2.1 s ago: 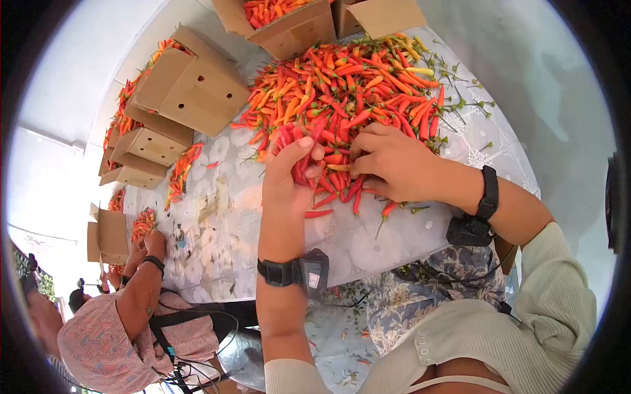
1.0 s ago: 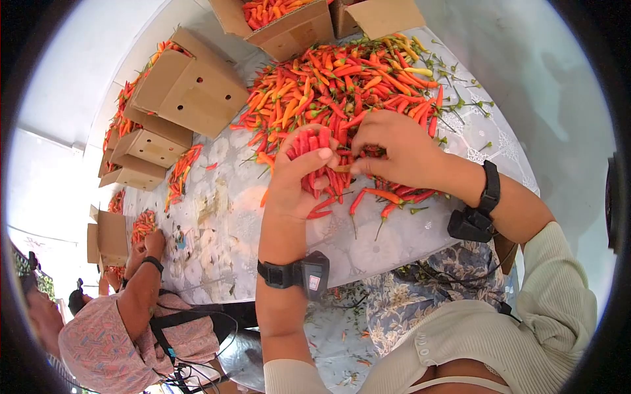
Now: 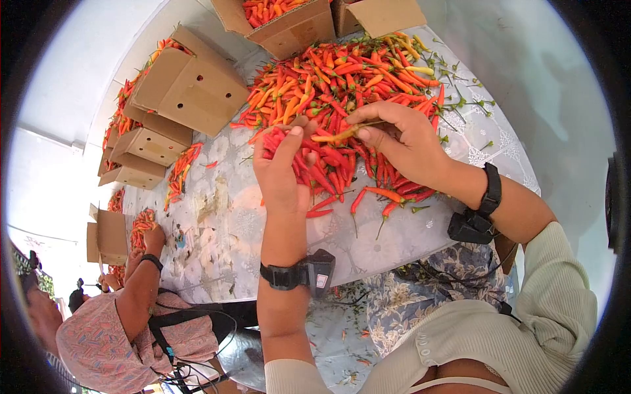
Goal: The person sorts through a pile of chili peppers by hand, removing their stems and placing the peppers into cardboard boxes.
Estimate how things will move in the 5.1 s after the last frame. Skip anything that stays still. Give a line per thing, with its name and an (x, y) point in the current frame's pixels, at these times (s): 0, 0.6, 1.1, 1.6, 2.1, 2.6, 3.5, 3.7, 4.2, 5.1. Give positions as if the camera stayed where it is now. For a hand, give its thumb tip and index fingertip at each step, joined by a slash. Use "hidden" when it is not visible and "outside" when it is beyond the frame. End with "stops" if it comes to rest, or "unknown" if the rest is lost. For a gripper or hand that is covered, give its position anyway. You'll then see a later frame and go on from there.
bunch of red chili peppers: (296, 160) (316, 154) (281, 162) (294, 156) (317, 151) (331, 168) (240, 119) outside outside outside
brownish yellow chili pepper: (333, 137) (352, 150) (548, 55) hidden hidden hidden hidden hidden hidden hidden
left hand: (294, 127)/(288, 125) (345, 147)/(331, 137) (301, 130)/(302, 124) (285, 125)/(301, 123) (295, 130)/(306, 119) (316, 129)/(326, 119) (284, 29)/(267, 19) unknown
right hand: (361, 132)/(358, 125) (366, 129)/(366, 119) (562, 70)/(558, 66) (549, 207)/(550, 202) (439, 109)/(436, 95) (361, 128)/(360, 120) (374, 113)/(372, 92) (373, 117)/(374, 96) (376, 109)/(378, 100) (382, 93)/(378, 78)

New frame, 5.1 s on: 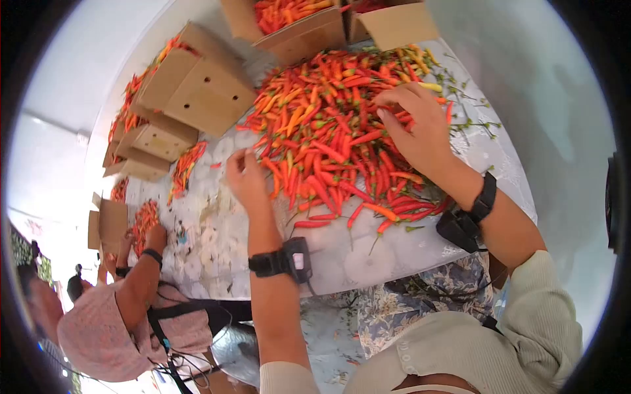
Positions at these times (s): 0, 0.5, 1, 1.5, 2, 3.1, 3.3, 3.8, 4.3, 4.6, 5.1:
pale yellow chili pepper: hidden (306, 145) (306, 145) (304, 152) (302, 158) (409, 55) (485, 29) hidden hidden hidden hidden
left hand: (246, 151)/(247, 151) (279, 134)/(288, 116) (273, 141)/(272, 124) (303, 156)/(291, 157) (300, 163)/(292, 157) (329, 152)/(325, 150) (325, 152)/(321, 149) (293, 148)/(281, 139) (318, 153)/(313, 144) (331, 158)/(320, 145) (339, 165)/(317, 143)
right hand: (387, 115)/(383, 100) (367, 155)/(356, 142) (374, 159)/(365, 149) (376, 154)/(368, 143) (375, 147)/(371, 140) (432, 76)/(437, 68) (493, 48)/(498, 47) (405, 96)/(405, 81) (370, 149)/(348, 127) (369, 154)/(355, 135) (359, 156)/(353, 142)

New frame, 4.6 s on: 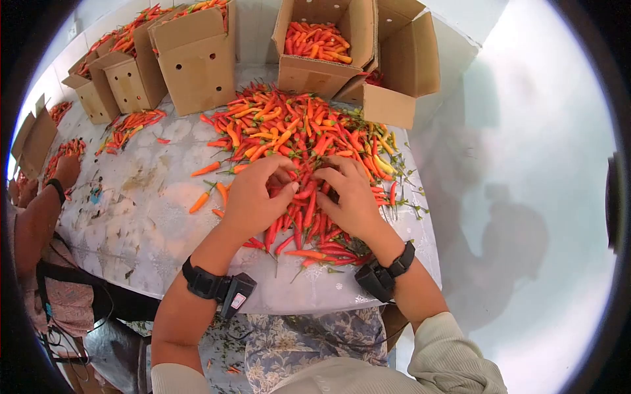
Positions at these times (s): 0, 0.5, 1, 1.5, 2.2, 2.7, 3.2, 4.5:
bunch of orange-red chili peppers: hidden (305, 182) (303, 194) (310, 201) (274, 168) (281, 173) (298, 192) (276, 172)
left hand: (295, 184)/(290, 169) (307, 191)/(297, 165) (315, 206)/(309, 190) (318, 207)/(316, 196) (281, 162)/(283, 159) (291, 160)/(296, 163) (315, 196)/(313, 190) (292, 169)/(289, 174)
right hand: (323, 195)/(320, 175) (321, 192)/(324, 178) (323, 199)/(326, 195) (327, 201)/(327, 199) (356, 172)/(363, 164) (336, 185)/(335, 179) (324, 195)/(328, 193) (341, 192)/(336, 181)

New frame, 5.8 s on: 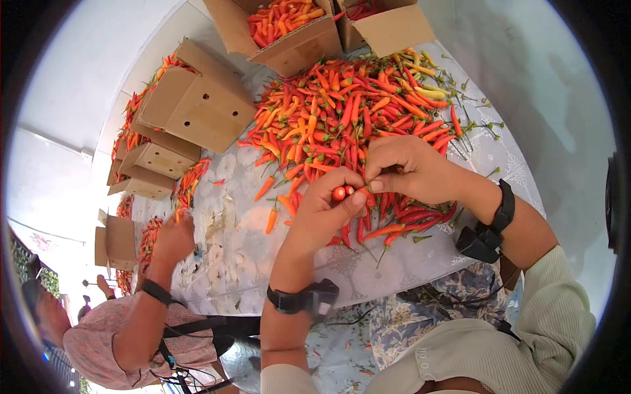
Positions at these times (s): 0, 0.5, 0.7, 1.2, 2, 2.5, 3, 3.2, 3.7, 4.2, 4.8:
bunch of orange-red chili peppers: (342, 193) (306, 178) (304, 179) (301, 174) (336, 187) (328, 183) (298, 175) (298, 175) (339, 186) (339, 184) (293, 172)
left hand: (364, 195)/(363, 191) (322, 169)/(316, 164) (323, 169)/(321, 168) (314, 161)/(317, 158) (360, 182)/(357, 170) (345, 180)/(345, 173) (315, 159)/(314, 162) (313, 160)/(315, 162) (360, 180)/(359, 172) (359, 180)/(358, 171) (308, 159)/(305, 157)
right hand: (374, 190)/(376, 182) (394, 126)/(392, 114) (382, 209)/(371, 206) (369, 175)/(362, 167) (364, 171)/(367, 166) (377, 135)/(378, 137) (361, 199)/(355, 169) (363, 200)/(358, 185) (364, 165)/(366, 164) (370, 171)/(377, 166) (370, 184)/(354, 170)

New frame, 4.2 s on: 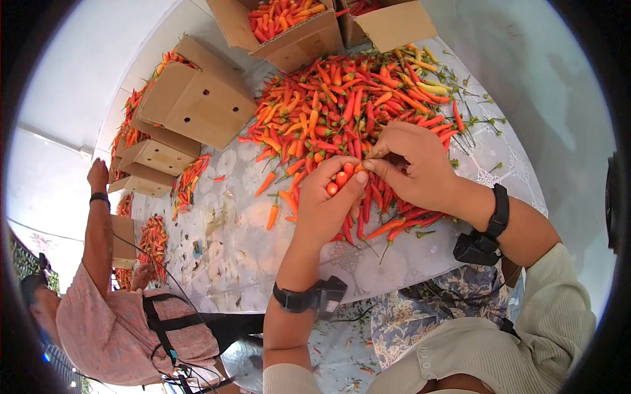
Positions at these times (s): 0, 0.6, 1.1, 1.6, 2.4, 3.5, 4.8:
bunch of orange-red chili peppers: (342, 178) (295, 167) (301, 169) (330, 178) (336, 182) (335, 178) (311, 175)
left hand: (362, 175)/(361, 166) (310, 153)/(307, 151) (319, 150)/(317, 150) (357, 172)/(349, 157) (362, 177)/(356, 167) (359, 172)/(353, 165) (337, 165)/(325, 158)
right hand: (373, 165)/(380, 160) (373, 179)/(357, 164) (362, 179)/(360, 172) (364, 165)/(365, 158) (368, 163)/(370, 165) (368, 170)/(377, 164) (377, 132)/(378, 116)

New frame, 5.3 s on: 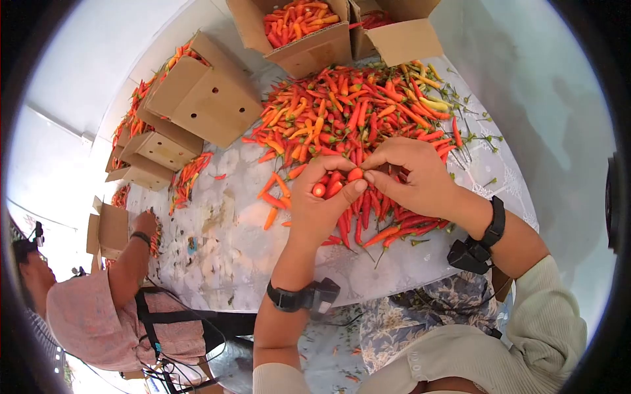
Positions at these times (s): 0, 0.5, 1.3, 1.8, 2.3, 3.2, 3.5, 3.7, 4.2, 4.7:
bunch of orange-red chili peppers: (334, 184) (343, 187) (345, 186) (307, 177) (279, 191) (269, 176) (332, 186) (336, 193) (350, 199) (343, 194)
left hand: (363, 185)/(350, 170) (371, 188)/(363, 175) (365, 186)/(361, 172) (312, 164)/(321, 154) (265, 161)/(271, 160) (287, 173)/(279, 165) (357, 185)/(352, 172) (363, 194)/(353, 176) (373, 200)/(368, 183) (368, 193)/(361, 179)
right hand: (372, 178)/(370, 170) (381, 179)/(383, 174) (374, 176)/(380, 173) (377, 168)/(375, 162) (373, 174)/(372, 167) (370, 175)/(369, 162) (369, 173)/(370, 158) (368, 178)/(372, 171) (371, 172)/(376, 178) (379, 144)/(382, 144)

